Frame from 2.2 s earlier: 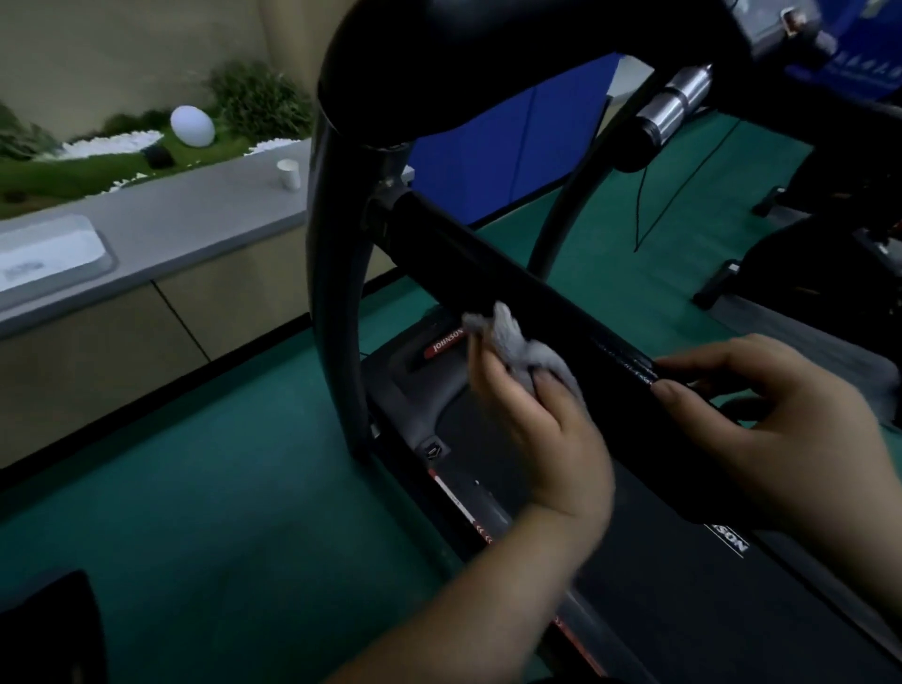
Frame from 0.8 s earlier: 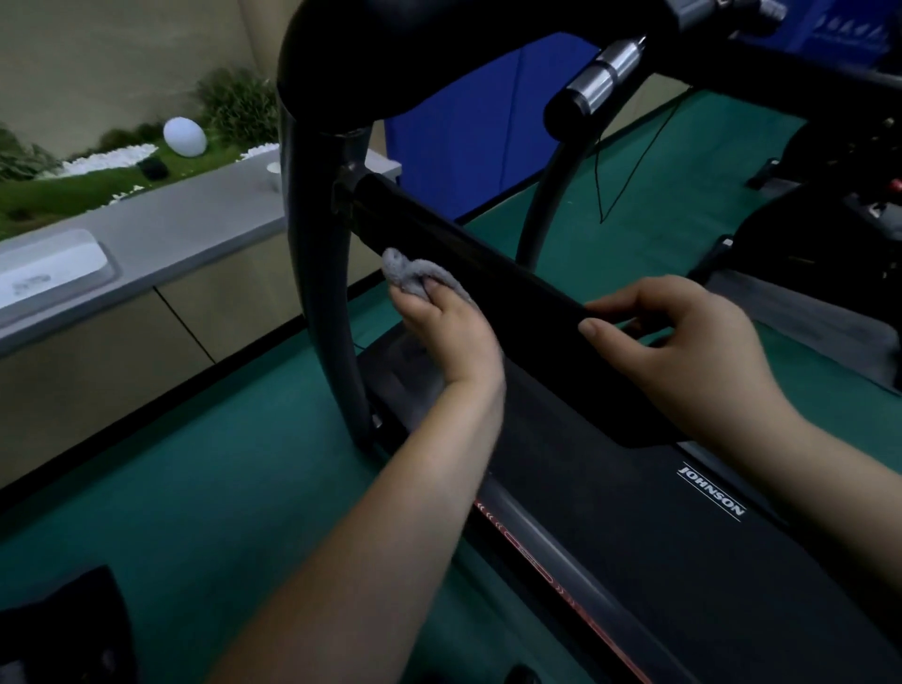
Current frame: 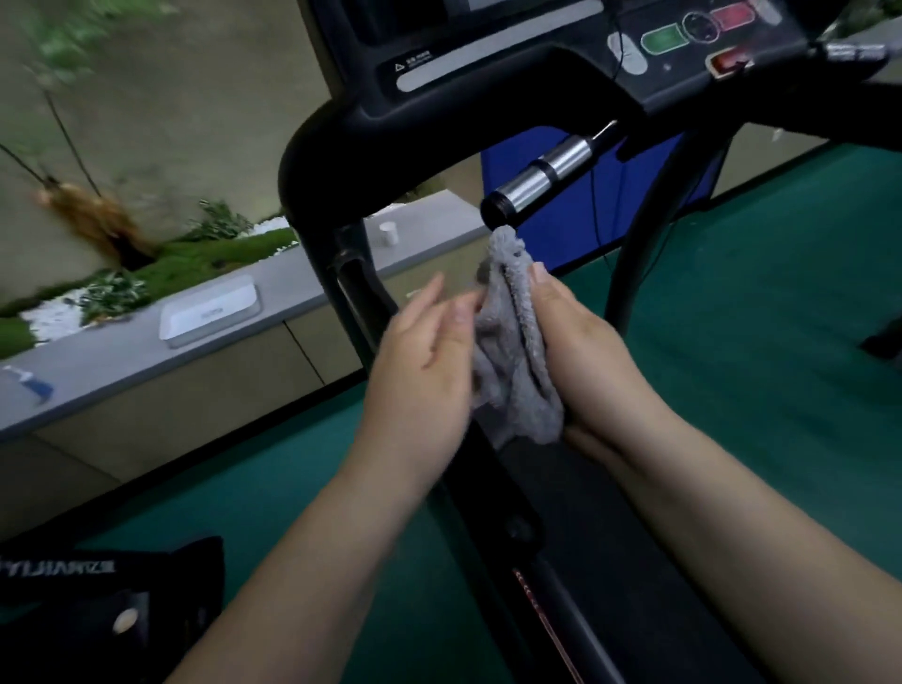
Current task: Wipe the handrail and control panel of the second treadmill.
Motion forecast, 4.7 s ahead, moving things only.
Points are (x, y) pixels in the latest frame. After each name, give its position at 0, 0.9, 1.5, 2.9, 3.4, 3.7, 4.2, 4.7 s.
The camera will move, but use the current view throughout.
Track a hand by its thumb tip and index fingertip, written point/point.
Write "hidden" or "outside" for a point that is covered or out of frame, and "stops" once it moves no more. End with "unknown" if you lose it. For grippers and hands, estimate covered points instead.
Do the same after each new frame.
gray cleaning cloth: (510, 338) (527, 474) (483, 420) (391, 290) (427, 337) (447, 370) (556, 528) (533, 508)
left hand: (463, 293)/(483, 279) (427, 392)/(401, 361) (430, 398)/(410, 362) (456, 400)/(398, 343) (456, 397)/(397, 343) (465, 391)/(404, 343) (457, 401)/(393, 350) (461, 396)/(397, 348)
right hand: (525, 270)/(489, 270) (549, 497)/(518, 444) (489, 418)/(467, 387) (403, 294)/(382, 277) (433, 345)/(417, 321) (455, 372)/(427, 358) (560, 528)/(520, 490) (517, 562)/(549, 495)

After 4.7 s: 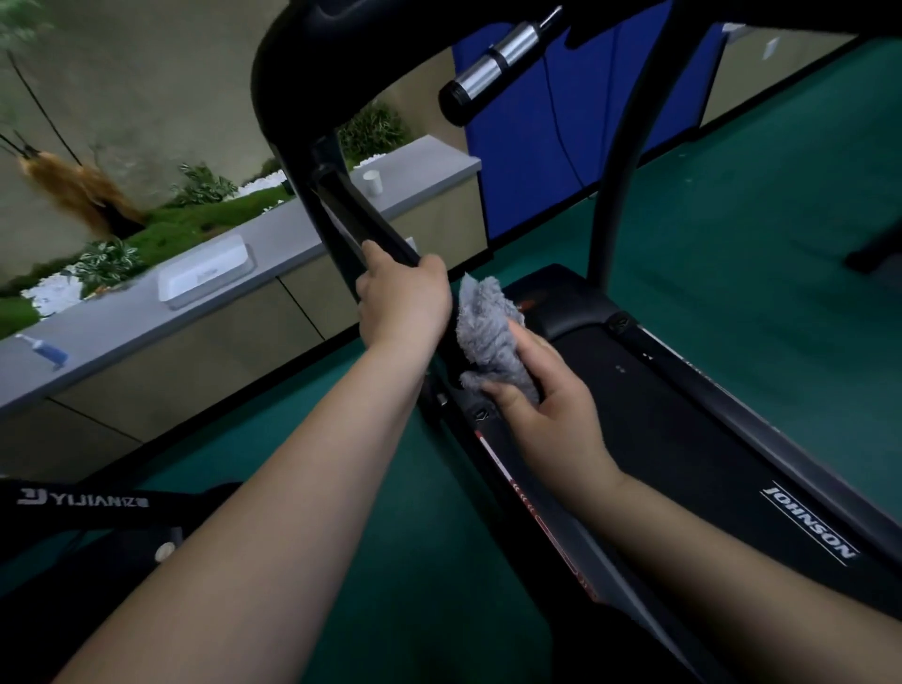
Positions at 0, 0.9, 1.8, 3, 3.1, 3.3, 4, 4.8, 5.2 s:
gray cleaning cloth: (488, 331) (529, 58) (438, 105) (501, 57) (489, 65) (439, 92) (445, 81) (461, 74) outside
left hand: (427, 257)/(372, 233) (430, 265)/(360, 229) (428, 265)/(355, 227) (427, 260)/(354, 222) (428, 260)/(352, 221) (428, 260)/(352, 221) (426, 259)/(351, 219) (377, 202)/(344, 208) (379, 203)/(344, 211)
right hand: (479, 382)/(497, 313) (543, 79)/(521, 12) (479, 126)/(435, 90) (546, 68)/(506, 31) (526, 81)/(499, 47) (456, 96)/(437, 81) (449, 67)/(446, 72) (467, 62)/(448, 69) outside

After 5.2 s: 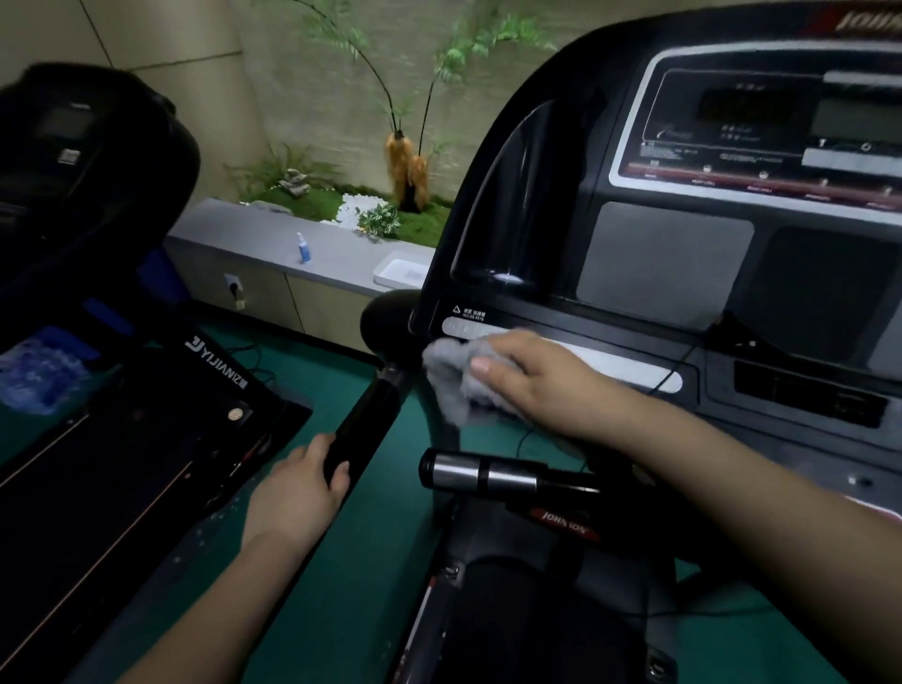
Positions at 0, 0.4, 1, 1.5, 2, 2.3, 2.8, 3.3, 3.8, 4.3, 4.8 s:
gray cleaning cloth: (459, 375) (528, 163) (538, 166) (538, 172) (542, 92) (501, 116) (442, 216) (516, 134) (509, 164) (507, 272) (508, 280)
left hand: (344, 459)/(331, 435) (344, 458)/(333, 434) (373, 367)/(357, 339) (450, 270)/(438, 263) stops
right hand: (466, 363)/(476, 383) (551, 190)/(551, 173) (564, 190)/(557, 160) (564, 181)/(552, 162) (566, 94)/(554, 75) (524, 123)/(514, 107) (457, 230)/(442, 212) (535, 159)/(548, 157) (539, 174)/(528, 168) (531, 264)/(504, 271) (522, 271)/(526, 275)

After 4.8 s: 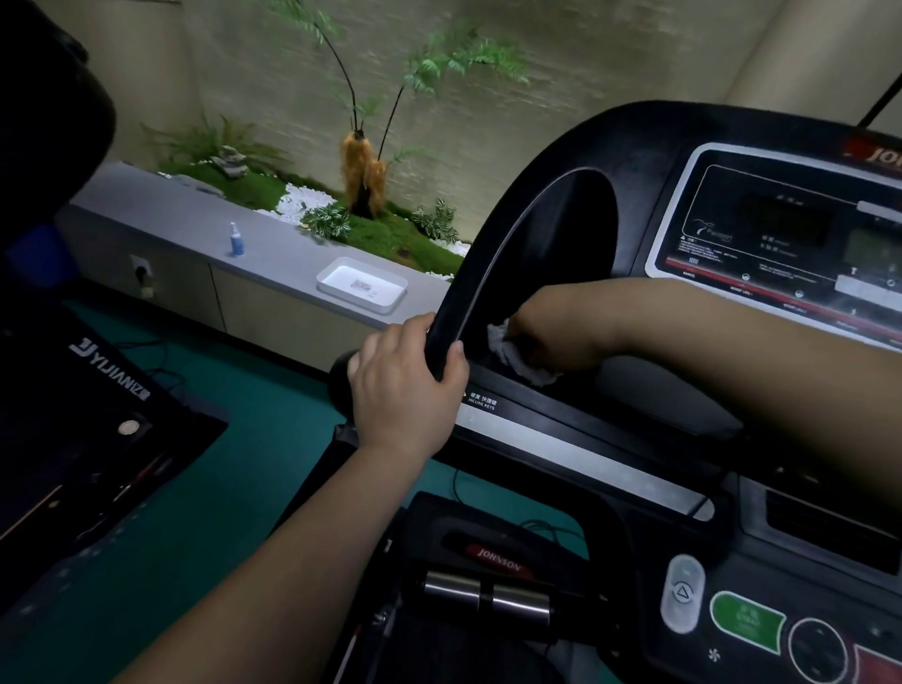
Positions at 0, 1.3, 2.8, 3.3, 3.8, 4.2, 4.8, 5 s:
gray cleaning cloth: (514, 354) (480, 351) (590, 394) (515, 376) (728, 438) outside outside outside
left hand: (455, 344)/(436, 324) (435, 353)/(430, 319) (428, 366)/(424, 322) (422, 364)/(422, 322) (562, 464)/(564, 425) outside/(828, 659) (852, 675)/(834, 611) (851, 675)/(835, 610)
right hand: (534, 350)/(533, 349) (497, 372)/(481, 346) (603, 429)/(597, 405) (528, 416)/(526, 379) (766, 482)/(764, 428) outside outside outside

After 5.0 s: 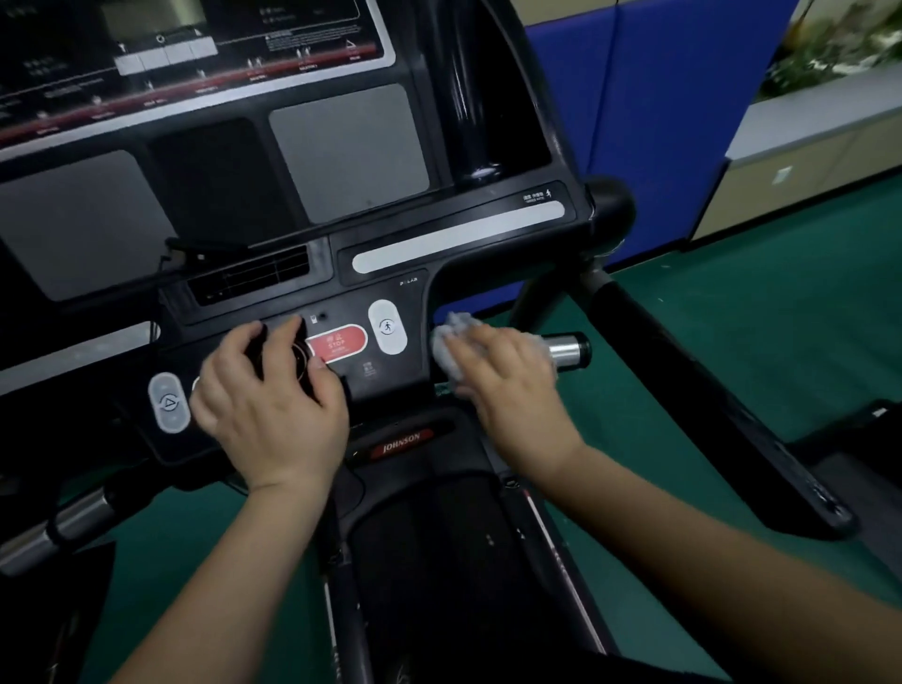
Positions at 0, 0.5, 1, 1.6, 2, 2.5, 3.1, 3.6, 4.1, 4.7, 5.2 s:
gray cleaning cloth: (454, 344) (460, 345) (573, 334) (529, 399) (463, 400) (519, 283) (520, 340) (523, 340) (528, 336) (555, 261) (555, 125)
left hand: (309, 360)/(287, 326) (309, 363)/(285, 324) (308, 363)/(284, 325) (306, 365)/(283, 324) (310, 364)/(285, 324) (312, 364)/(287, 326) (339, 312)/(313, 261) (341, 312)/(313, 262) (399, 231)/(379, 212) stops
right hand: (469, 385)/(455, 334) (472, 382)/(460, 332) (582, 359)/(570, 329) (539, 368)/(537, 370) (476, 371)/(457, 376) (514, 350)/(511, 289) (534, 360)/(529, 330) (540, 341)/(532, 334) (541, 335)/(534, 325) (587, 246)/(570, 241) (553, 130)/(566, 89)

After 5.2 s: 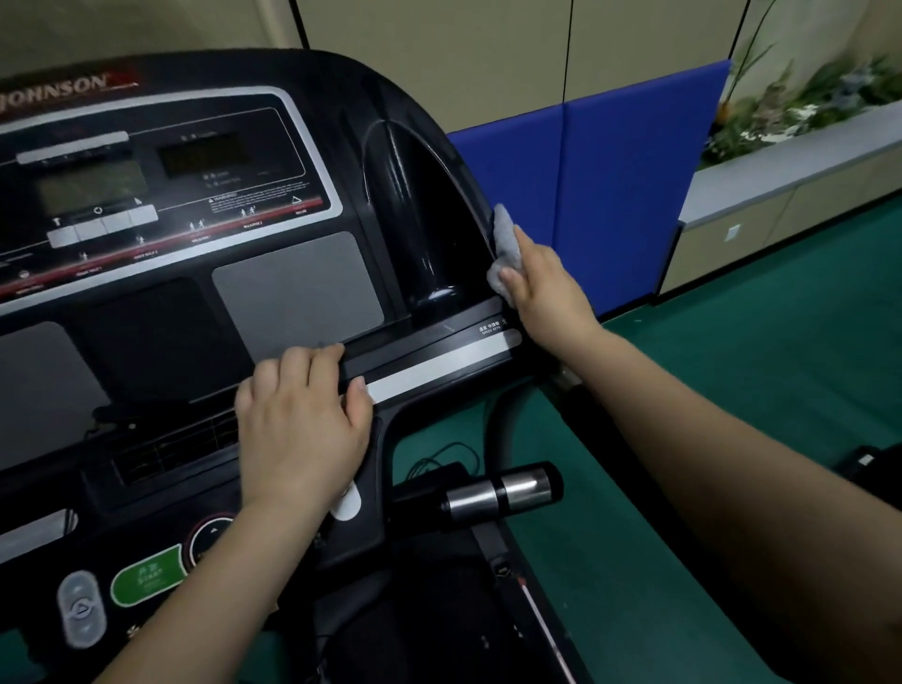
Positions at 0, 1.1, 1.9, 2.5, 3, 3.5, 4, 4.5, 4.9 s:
gray cleaning cloth: (505, 254) (538, 339) (447, 170) (319, 70) (320, 190) (373, 215) (397, 206) (418, 288) (416, 298)
right hand: (502, 262)/(513, 219) (545, 363)/(531, 358) (449, 194)/(460, 136) (336, 90)/(322, 39) (352, 223)/(316, 173) (405, 200)/(393, 184) (417, 222)/(409, 207) (441, 284)/(413, 286) (417, 315)/(410, 290)

